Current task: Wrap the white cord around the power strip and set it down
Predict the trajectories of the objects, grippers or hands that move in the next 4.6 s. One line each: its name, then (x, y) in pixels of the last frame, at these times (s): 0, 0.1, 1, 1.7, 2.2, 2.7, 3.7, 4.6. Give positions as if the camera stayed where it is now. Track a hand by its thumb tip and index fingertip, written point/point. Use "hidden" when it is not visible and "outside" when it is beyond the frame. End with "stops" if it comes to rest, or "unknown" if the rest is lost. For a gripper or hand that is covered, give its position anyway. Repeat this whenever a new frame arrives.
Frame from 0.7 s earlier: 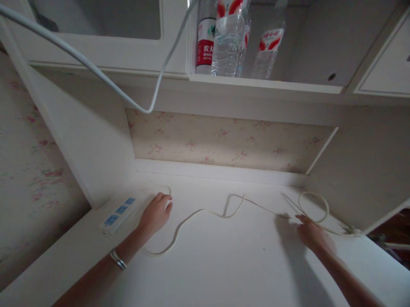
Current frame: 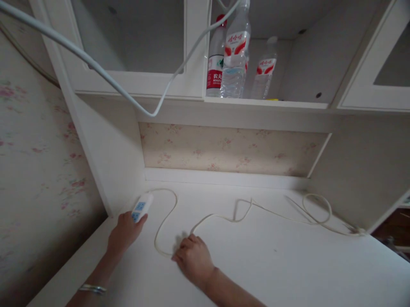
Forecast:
white power strip with blue sockets and attached cord: (139, 211) (136, 209) (200, 216) (199, 212) (219, 245) (224, 237) (231, 260) (211, 214)
left hand: (144, 214)/(134, 217) (145, 211)/(136, 213) (204, 230)/(201, 206) (193, 219)/(201, 198) (210, 256)/(219, 234) (212, 246)/(223, 214) (221, 273)/(234, 243) (207, 224)/(208, 208)
right hand: (175, 258)/(176, 253) (186, 232)/(187, 234) unknown

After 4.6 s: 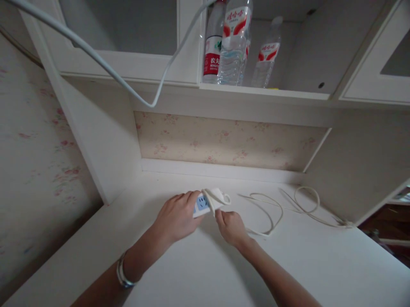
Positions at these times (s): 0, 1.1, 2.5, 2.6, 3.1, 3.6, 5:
white power strip with blue sockets and attached cord: (203, 203) (209, 217) (195, 216) (196, 218) (208, 237) (202, 223) (200, 215)
left hand: (199, 213)/(201, 198) (200, 226)/(206, 208) (198, 231)/(199, 215) (198, 232)/(199, 217) (201, 254)/(208, 234) (205, 237)/(202, 223) (200, 220)/(197, 214)
right hand: (216, 210)/(216, 222) (211, 209)/(210, 219) (202, 211)/(208, 218) (201, 214)/(208, 221) (197, 202)/(207, 212) unknown

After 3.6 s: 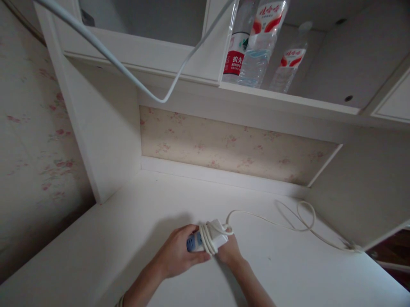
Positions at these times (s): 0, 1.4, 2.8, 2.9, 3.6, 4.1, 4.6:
white power strip with blue sockets and attached cord: (206, 238) (201, 227) (204, 237) (199, 230) (225, 273) (196, 220) (198, 225)
left hand: (209, 257)/(205, 238) (203, 235)/(200, 227) (204, 243)/(199, 236) (198, 239)/(193, 233) (213, 291)/(222, 266) (197, 231)/(193, 221) (197, 231)/(194, 227)

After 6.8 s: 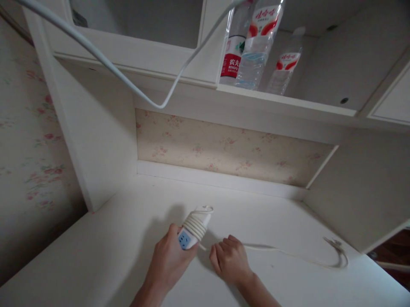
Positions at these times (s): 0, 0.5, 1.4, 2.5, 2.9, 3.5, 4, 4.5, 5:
white power strip with blue sockets and attached cord: (194, 229) (202, 254) (202, 236) (205, 263) (225, 282) (196, 225) (192, 233) (189, 229) (195, 244)
left hand: (192, 243)/(186, 237) (198, 261)/(200, 252) (197, 254)/(192, 242) (198, 272)/(207, 256) (203, 298)/(218, 278) (189, 241)/(187, 225) (184, 245)/(187, 233) (183, 241)/(183, 221) (193, 251)/(195, 234)
right hand: (214, 248)/(218, 258) (196, 235)/(206, 239) unknown

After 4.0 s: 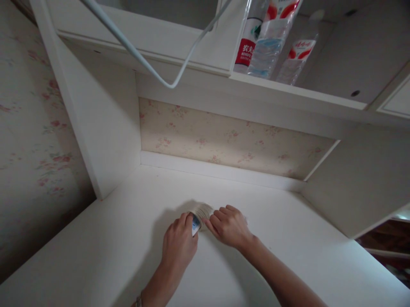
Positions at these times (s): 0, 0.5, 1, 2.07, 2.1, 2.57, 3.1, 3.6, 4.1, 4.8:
white power strip with blue sockets and attached cord: (199, 218) (195, 214) (201, 228) (220, 238) (219, 235) (201, 212) (200, 224) (220, 236) (213, 218) (209, 218)
left hand: (192, 229)/(194, 218) (191, 225)/(189, 208) (200, 234)/(201, 219) (214, 250)/(214, 234) (212, 247)/(212, 232) (200, 225)/(198, 216) (199, 234)/(201, 216) (209, 253)/(220, 241) (205, 234)/(206, 213) (196, 232)/(200, 217)
right hand: (206, 221)/(215, 225) (200, 218)/(212, 224) (196, 210)/(208, 215) (206, 197)/(216, 210) (207, 196)/(218, 209) (200, 223)/(214, 228) (189, 192)/(202, 199) (196, 194)/(204, 205) unknown

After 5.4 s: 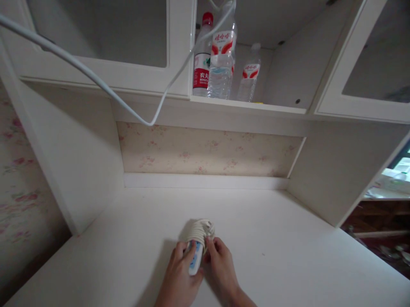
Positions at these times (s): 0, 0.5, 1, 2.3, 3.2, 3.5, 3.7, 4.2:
white power strip with blue sockets and attached cord: (197, 241) (203, 243) (208, 236) (265, 212) stops
left hand: (196, 269)/(199, 242) (204, 277)/(209, 250) (207, 289)/(213, 255) (214, 302)/(225, 288) (197, 273)/(208, 260) (195, 277)/(207, 266) (195, 278)/(206, 269) (197, 276)/(208, 263)
right hand: (209, 238)/(206, 251) (216, 233)/(215, 238) (208, 240)/(213, 230) (266, 213)/(270, 210) (188, 252)/(184, 263) stops

